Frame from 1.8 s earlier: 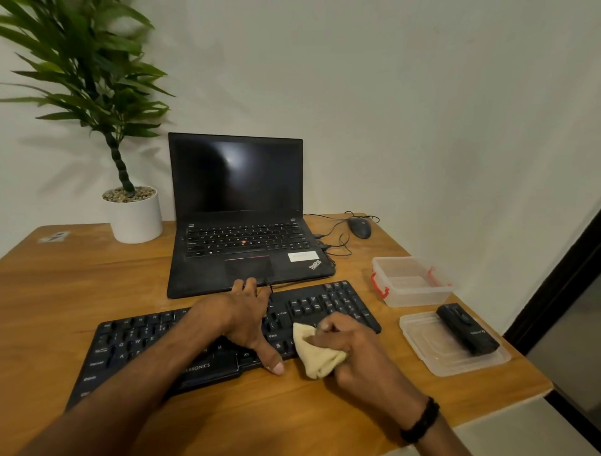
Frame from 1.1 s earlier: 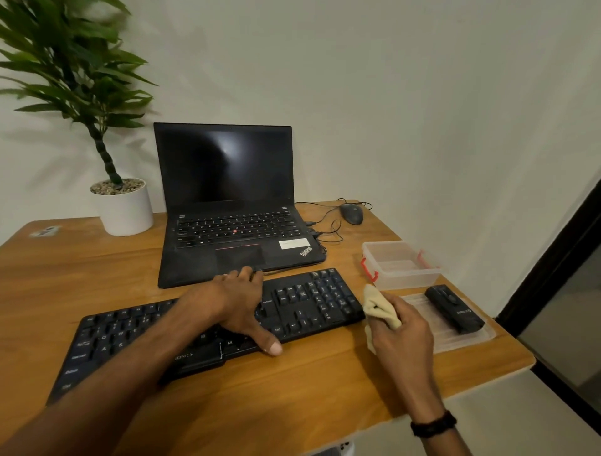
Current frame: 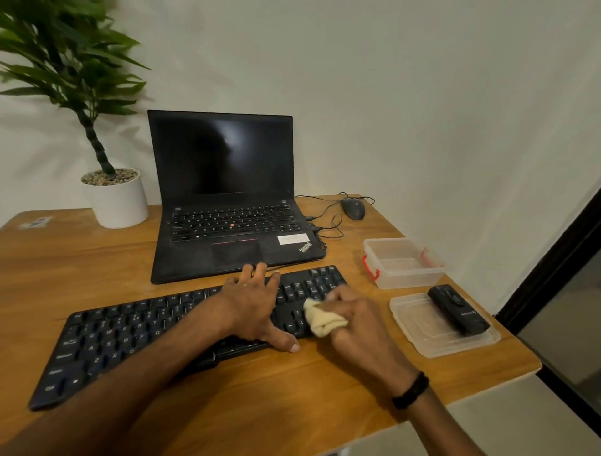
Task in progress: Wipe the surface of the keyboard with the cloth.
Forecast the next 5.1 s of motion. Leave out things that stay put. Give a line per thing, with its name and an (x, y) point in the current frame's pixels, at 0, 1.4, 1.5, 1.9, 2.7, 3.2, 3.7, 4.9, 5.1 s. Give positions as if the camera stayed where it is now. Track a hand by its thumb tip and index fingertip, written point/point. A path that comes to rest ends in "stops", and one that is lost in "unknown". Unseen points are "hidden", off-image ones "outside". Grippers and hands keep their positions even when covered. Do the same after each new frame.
pale yellow cloth: (323, 320) (319, 271) (314, 277) (313, 292) (308, 292) (295, 295) (317, 275) (328, 279) (318, 283)
left hand: (294, 350)/(278, 271) (295, 349)/(275, 274) (294, 347)/(274, 274) (294, 348)/(274, 272) (296, 349)/(276, 277) (297, 350)/(277, 279) (296, 351)/(277, 276) (277, 365)/(274, 279) (277, 362)/(274, 275)
right hand: (316, 315)/(309, 310) (320, 277)/(320, 278) (310, 285)/(309, 276) (308, 294)/(312, 284) (312, 300)/(310, 287) (299, 296)/(301, 290) (316, 275)/(310, 265) (331, 277)/(330, 263) (317, 281)/(310, 268)

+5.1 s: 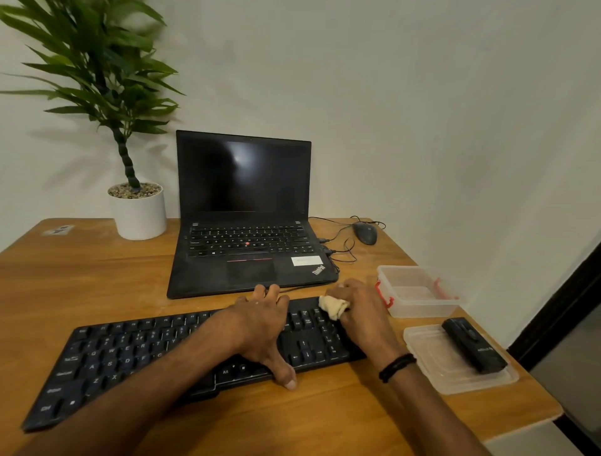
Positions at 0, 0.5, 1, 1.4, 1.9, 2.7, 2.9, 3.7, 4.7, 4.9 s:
pale yellow cloth: (332, 307) (335, 294) (333, 302) (339, 327) (340, 352) (358, 362) (346, 360) (351, 348) (301, 308) (307, 311)
left hand: (290, 386)/(289, 296) (292, 390)/(288, 303) (290, 393)/(288, 304) (294, 393)/(288, 307) (294, 392)/(290, 304) (296, 392)/(291, 306) (295, 393)/(290, 305) (283, 398)/(290, 299) stops
right hand: (332, 304)/(325, 291) (338, 291)/(335, 280) (329, 303)/(322, 289) (340, 332)/(326, 312) (346, 355)/(323, 334) (364, 385)/(360, 337) (338, 450)/(348, 381) (360, 360)/(358, 319) (301, 318)/(307, 308) (309, 318)/(310, 314)

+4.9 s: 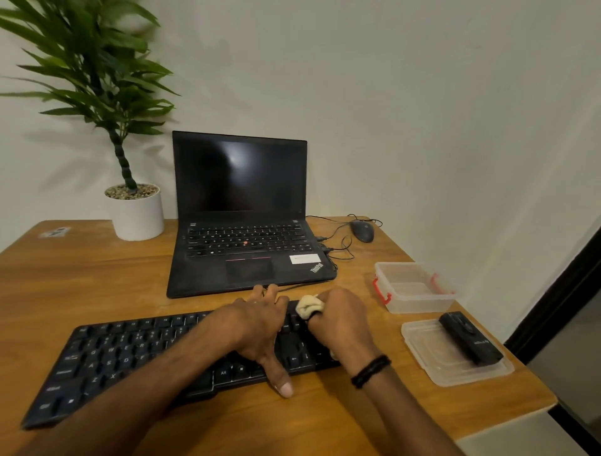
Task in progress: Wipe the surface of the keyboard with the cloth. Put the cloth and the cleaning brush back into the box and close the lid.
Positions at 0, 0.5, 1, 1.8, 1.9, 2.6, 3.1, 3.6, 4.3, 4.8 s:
black external keyboard: (209, 351) (213, 347) (216, 346) (226, 346) (231, 352) (233, 358) (233, 358) (233, 358) (244, 342) (267, 325)
pale yellow cloth: (309, 307) (309, 298) (326, 296) (369, 372) (370, 372) (411, 382) (424, 366) (410, 362) (448, 377) (448, 377)
left hand: (285, 392)/(290, 297) (285, 392)/(291, 299) (290, 388)/(294, 294) (319, 379)/(303, 288) (347, 363)/(331, 292) (426, 350)/(424, 349) (444, 334)/(427, 311) (395, 353)/(373, 306) (200, 392)/(67, 340) (236, 361)/(109, 322)
right hand: (312, 314)/(312, 309) (312, 303)/(310, 291) (328, 302)/(328, 284) (374, 364)/(373, 339) (382, 368)/(384, 342) (444, 371)/(442, 368) (463, 363)/(466, 357) (428, 361)/(433, 330) (240, 316)/(259, 302) (248, 305)/(267, 300)

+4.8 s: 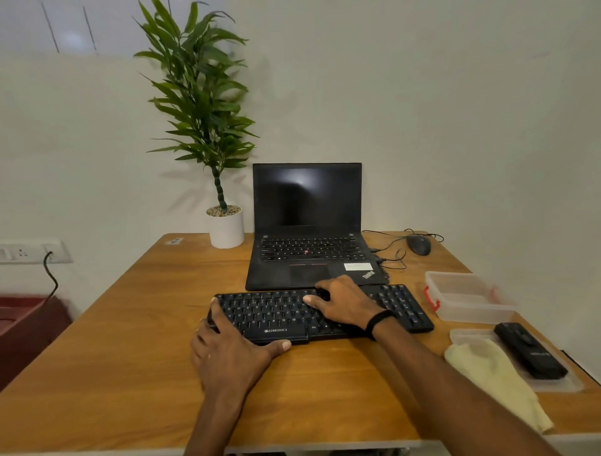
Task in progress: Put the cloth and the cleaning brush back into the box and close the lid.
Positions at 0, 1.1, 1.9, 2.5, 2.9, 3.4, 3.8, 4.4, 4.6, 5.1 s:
pale yellow cloth: (494, 378) (494, 378) (418, 348) (387, 352) (385, 375) (394, 345) (423, 330) (476, 277) (485, 269) (472, 288)
left hand: (292, 336)/(208, 298) (299, 336)/(227, 301) (420, 327)/(404, 304) (373, 300)/(376, 317) (387, 312)/(380, 320) (376, 329)/(384, 341) (402, 320)/(393, 314) (462, 273)/(443, 253) (469, 265)/(457, 250) (445, 285)/(449, 283)
right hand: (303, 297)/(320, 297) (328, 318)/(345, 286) (439, 326)/(436, 324) (412, 323)/(406, 312) (393, 332)/(395, 324) (414, 322)/(416, 312) (447, 319)/(454, 305) (500, 263)/(510, 254) (517, 255)/(521, 244) (492, 282)/(485, 279)

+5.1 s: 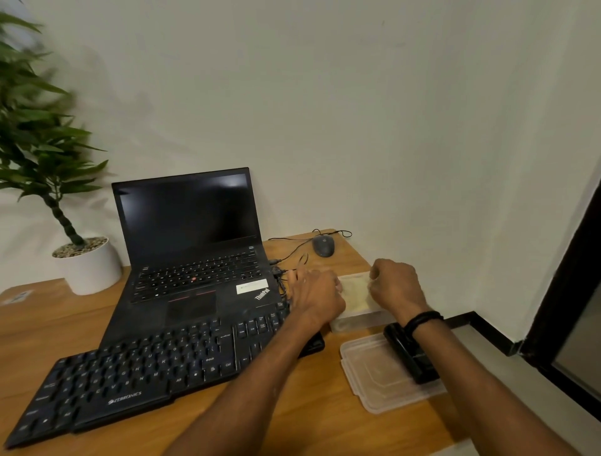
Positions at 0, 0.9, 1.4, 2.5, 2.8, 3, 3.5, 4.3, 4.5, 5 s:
pale yellow cloth: (357, 293) (362, 307) (361, 324) (361, 324) (361, 324) (361, 324) hidden hidden hidden hidden
black cleaning brush: (410, 354) (410, 354) (406, 334) (361, 306) stops
clear plastic lid: (394, 369) (394, 369) (394, 369) (394, 369) (394, 369) (400, 373) (422, 330) (360, 289) (359, 294) (361, 294)
left hand: (334, 294)/(340, 290) (352, 308)/(332, 298) (332, 290)/(329, 275) (328, 297)/(311, 280) (334, 349)/(334, 371) (345, 367)/(340, 388) (351, 309)/(361, 324) (338, 304)/(329, 287) (335, 306)/(321, 287) (329, 310)/(334, 308)
right hand: (379, 280)/(374, 277) (375, 292)/(391, 282) (394, 344)/(414, 319) (366, 291)/(361, 272) (424, 316)/(433, 330) (422, 334)/(437, 347) (505, 268)/(467, 289) (391, 275)/(398, 272) (390, 282)/(396, 279) (394, 286)/(398, 286)

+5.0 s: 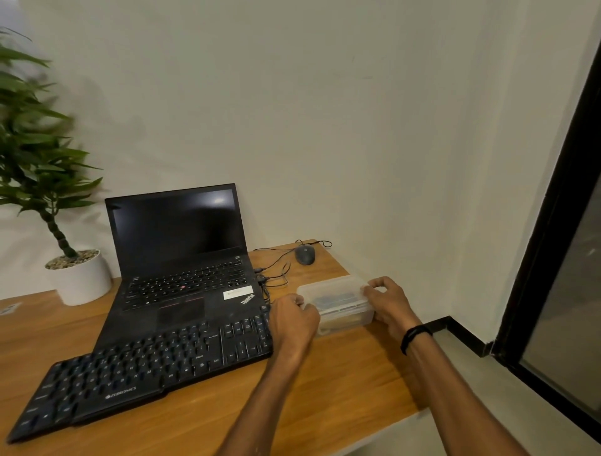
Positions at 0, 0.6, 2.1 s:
left hand: (307, 309)/(311, 307) (310, 307)/(300, 305) (301, 302)/(281, 287)
right hand: (365, 288)/(368, 288) (366, 287)/(368, 286) (357, 280)/(358, 282)

